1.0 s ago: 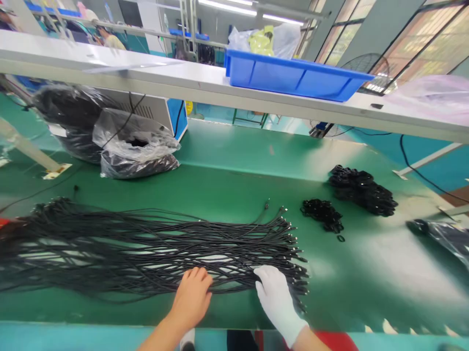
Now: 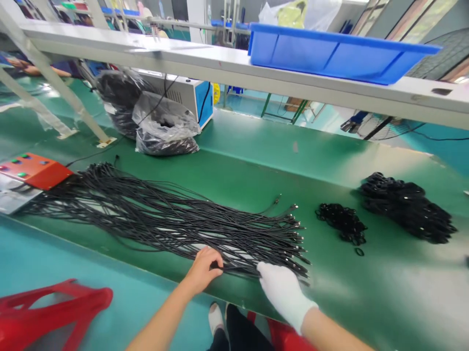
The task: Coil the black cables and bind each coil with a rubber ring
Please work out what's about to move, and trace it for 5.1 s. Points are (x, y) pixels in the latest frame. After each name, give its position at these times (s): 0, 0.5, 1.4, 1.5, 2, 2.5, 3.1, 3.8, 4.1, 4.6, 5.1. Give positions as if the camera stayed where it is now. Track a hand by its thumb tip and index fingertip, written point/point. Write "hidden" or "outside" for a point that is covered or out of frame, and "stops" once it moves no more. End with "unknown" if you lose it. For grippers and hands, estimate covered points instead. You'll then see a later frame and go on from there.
bundle of black cables: (180, 222) (159, 223) (156, 222) (157, 223) (155, 222) (158, 224) (178, 227) (224, 239) (245, 258) (273, 282) (274, 283)
left hand: (219, 269)/(221, 269) (219, 258)/(227, 253) (227, 272)/(230, 273) (226, 275)/(229, 277) (225, 278)/(227, 280) (237, 278)/(243, 268) (255, 256)/(259, 254) (274, 267)/(270, 246) (274, 270)/(273, 258) (289, 311)/(292, 288) (296, 305)/(293, 286)
right hand: (267, 273)/(262, 272) (288, 266)/(283, 261) (262, 274)/(257, 262) (242, 268)/(243, 263) (244, 261)/(248, 257) (277, 282)/(271, 269) (289, 249)/(282, 242) (279, 220)/(276, 212) (295, 240)/(287, 234) (312, 275)/(298, 263) (311, 303)/(304, 291)

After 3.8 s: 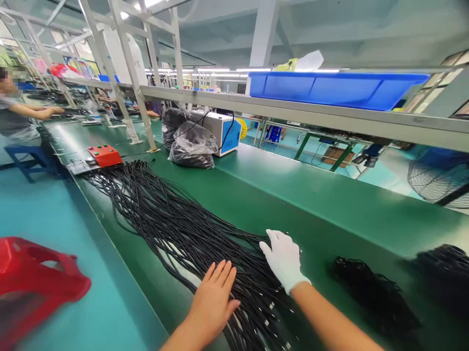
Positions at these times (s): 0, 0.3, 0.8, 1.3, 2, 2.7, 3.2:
bundle of black cables: (187, 229) (194, 251) (205, 284) (203, 278) (207, 283) (270, 290) (270, 290)
left hand: (236, 301)/(239, 270) (229, 297)/(235, 283) outside/(243, 338) outside/(247, 338) outside/(238, 346) outside outside
right hand: (263, 246)/(263, 236) (272, 274)/(267, 264) (283, 338)/(267, 308) outside outside outside outside

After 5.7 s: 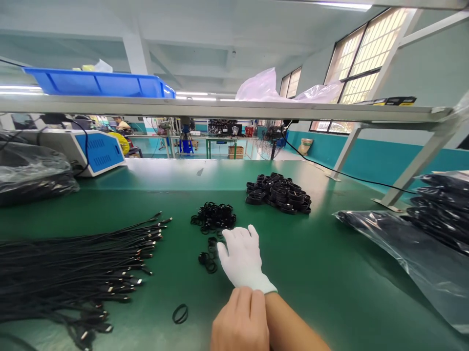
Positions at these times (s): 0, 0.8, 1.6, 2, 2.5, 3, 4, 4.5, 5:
small clump of black rubber rings: (208, 260) (208, 260) (208, 260) (209, 262) (213, 266) (211, 267) (210, 265) (213, 266) (216, 282)
black rubber ring: (180, 314) (180, 314) (211, 285) (211, 299) stops
right hand: (224, 242)/(222, 240) (223, 243)/(219, 238) (220, 280)/(217, 280) (230, 261)/(226, 262) (215, 273)/(212, 267) (212, 275)/(210, 260) (215, 268)/(213, 263) (217, 268)/(216, 260) (225, 276)/(215, 278)

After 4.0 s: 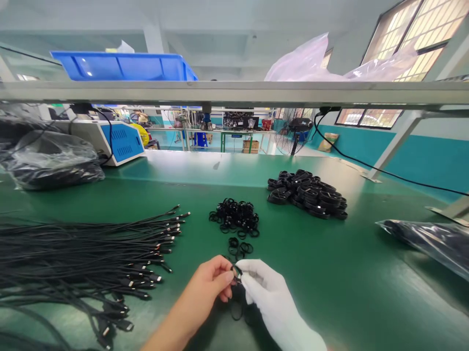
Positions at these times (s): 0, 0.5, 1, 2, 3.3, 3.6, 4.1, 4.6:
small clump of black rubber rings: (236, 273) (239, 274) (242, 292) (243, 277) (244, 278) (241, 280) hidden hidden
left hand: (237, 275)/(235, 282) (238, 281)/(238, 277) (222, 284)/(220, 290) (221, 263)/(228, 262) (220, 271)/(227, 269) (226, 275)/(227, 284) (226, 258)/(227, 263) (241, 253)/(241, 262)
right hand: (241, 276)/(238, 269) (243, 276)/(240, 265) (252, 286)/(240, 287) (247, 273)/(242, 275) (249, 277)/(242, 276) (247, 273)/(243, 281) (255, 262)/(254, 274) (252, 261)/(246, 256)

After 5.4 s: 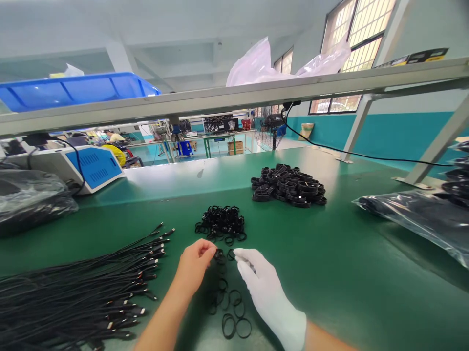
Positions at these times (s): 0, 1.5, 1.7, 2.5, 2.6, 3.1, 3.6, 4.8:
black rubber ring: (232, 254) (231, 276) (234, 287) (248, 279) (248, 279) hidden hidden hidden
left hand: (215, 248)/(217, 254) (207, 269)/(215, 269) (207, 262)/(212, 267) (222, 252)/(226, 255) (220, 253)/(225, 257) (225, 244)/(229, 245) (219, 257)/(220, 263) (212, 250)/(211, 248)
right hand: (241, 262)/(235, 254) (240, 270)/(235, 273) (243, 276)/(243, 281) (252, 250)/(249, 258) (251, 253)/(244, 251) (240, 266)/(234, 268) (241, 265)/(236, 250) (241, 261)/(236, 254)

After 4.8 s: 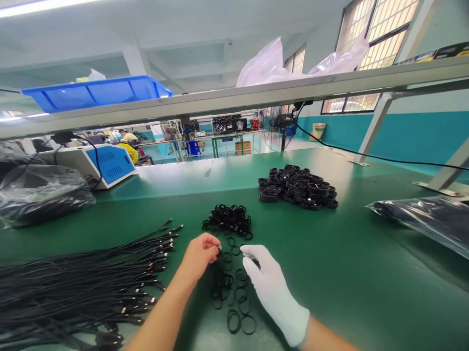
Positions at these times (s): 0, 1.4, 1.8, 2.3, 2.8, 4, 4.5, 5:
black rubber ring: hidden hidden hidden (207, 234) (207, 254) hidden hidden hidden
black rubber ring: hidden hidden hidden hidden hidden hidden (213, 224) (237, 252)
left hand: (218, 246)/(218, 244) (221, 251)/(223, 253) (210, 249)/(211, 253) (206, 233)/(204, 233) (208, 250)/(207, 254) (217, 232)/(213, 235) (214, 221)/(212, 219) (235, 252)/(232, 253)
right hand: (246, 258)/(242, 251) (242, 262)/(240, 260) (243, 261)/(244, 273) (241, 264)/(248, 276) (245, 262)/(240, 258) (248, 257)/(242, 254) (247, 258)/(242, 255) (246, 256)/(243, 248)

